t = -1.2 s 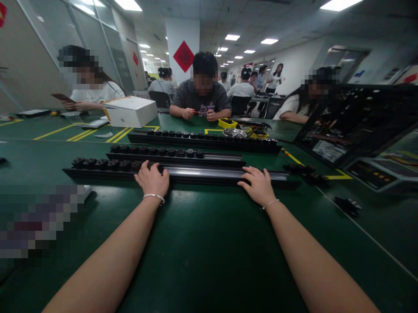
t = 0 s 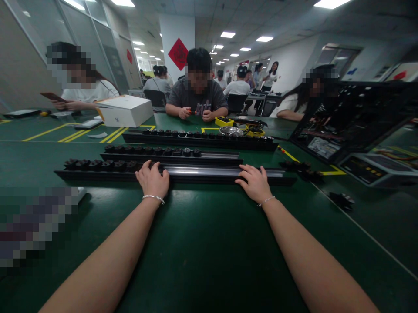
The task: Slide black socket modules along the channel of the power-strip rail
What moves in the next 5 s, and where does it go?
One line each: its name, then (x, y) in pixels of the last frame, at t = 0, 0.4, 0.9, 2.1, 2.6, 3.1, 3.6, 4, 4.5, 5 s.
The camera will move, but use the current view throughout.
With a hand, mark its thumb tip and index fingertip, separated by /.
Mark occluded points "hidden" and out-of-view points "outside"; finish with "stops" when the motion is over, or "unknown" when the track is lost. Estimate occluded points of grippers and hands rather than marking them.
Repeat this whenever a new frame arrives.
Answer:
black round socket module: (157, 167) (157, 167) (158, 166) (162, 167) (162, 166) (164, 166) (165, 166) stops

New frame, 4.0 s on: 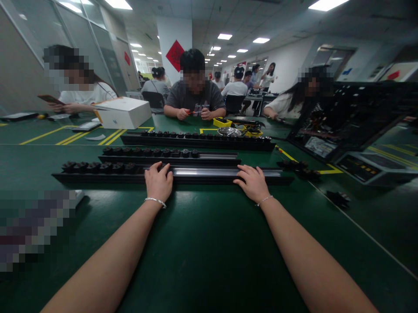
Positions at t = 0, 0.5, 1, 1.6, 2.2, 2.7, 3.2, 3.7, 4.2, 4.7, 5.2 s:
black round socket module: (164, 168) (165, 168) (166, 169) (167, 168) (169, 168) (170, 168) (172, 168) (173, 168) (175, 168) (177, 168) (179, 168)
left hand: (170, 172)/(169, 165) (171, 172)/(171, 166) (171, 172)/(158, 163) (170, 172)/(164, 164) (169, 172)/(166, 168) (171, 172)/(166, 168) (171, 172)/(168, 168) (172, 172)/(169, 168) (173, 172)/(170, 170) (173, 172)/(172, 171) (175, 173)/(174, 171)

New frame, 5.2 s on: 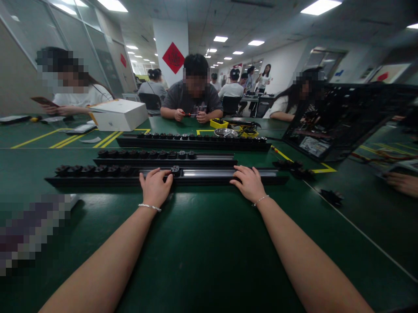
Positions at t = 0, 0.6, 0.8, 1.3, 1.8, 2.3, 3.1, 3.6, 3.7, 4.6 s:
black round socket module: (176, 170) (178, 170) (179, 170) (181, 170) (183, 170) (184, 170) (185, 170) (187, 170) stops
left hand: (171, 175)/(171, 173) (173, 176)/(173, 174) (174, 176)/(174, 175) (174, 177)/(176, 175) (176, 178)/(177, 175) (177, 179)/(179, 175) (178, 180)/(180, 176) (179, 181)/(182, 176) (180, 182)/(182, 176) (182, 184)/(185, 176)

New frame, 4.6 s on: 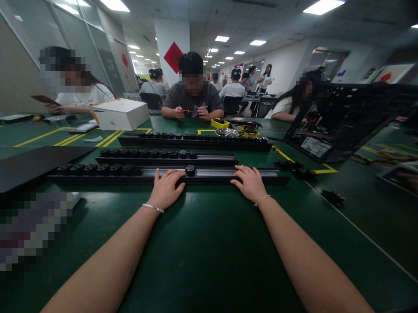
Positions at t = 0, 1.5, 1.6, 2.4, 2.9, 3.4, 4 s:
black round socket module: (191, 170) (193, 169) (193, 169) (196, 169) (198, 169) stops
right hand: (232, 179)/(233, 178) (210, 186)/(201, 174) (207, 186)/(197, 175) (206, 185)/(199, 175) (207, 184)/(200, 175) stops

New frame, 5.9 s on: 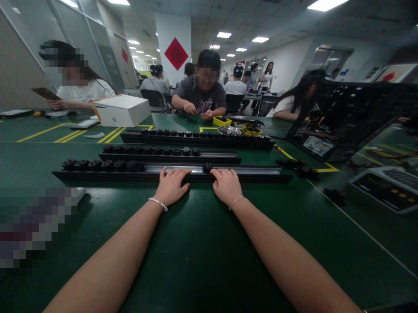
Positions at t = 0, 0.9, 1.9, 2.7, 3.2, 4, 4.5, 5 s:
black round socket module: (208, 167) (208, 167) (211, 167) (214, 167) (215, 167) (218, 168) (219, 168) (221, 168)
right hand: (217, 180)/(210, 172) (219, 180)/(211, 173) (221, 179)/(214, 172) (222, 179)/(216, 174) (224, 178)/(218, 173) (225, 177)/(220, 173) (226, 176)/(222, 174) (229, 176)/(225, 174)

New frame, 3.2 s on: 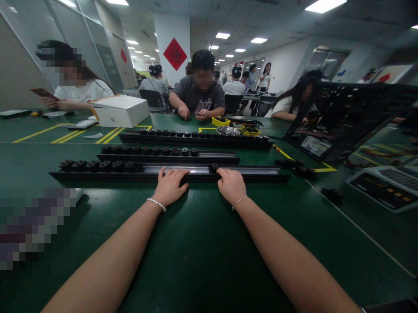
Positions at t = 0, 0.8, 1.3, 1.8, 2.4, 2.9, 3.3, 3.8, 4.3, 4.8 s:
black round socket module: (214, 167) (216, 168) (218, 168) (220, 168) (222, 168) (223, 168) (225, 168) (226, 168) stops
right hand: (222, 178)/(216, 173) (224, 177)/(219, 173) (225, 176)/(221, 174) (228, 176)/(223, 175) (219, 169)/(221, 166) (220, 169)/(223, 166) (221, 168)/(225, 165) (222, 168)/(225, 165) stops

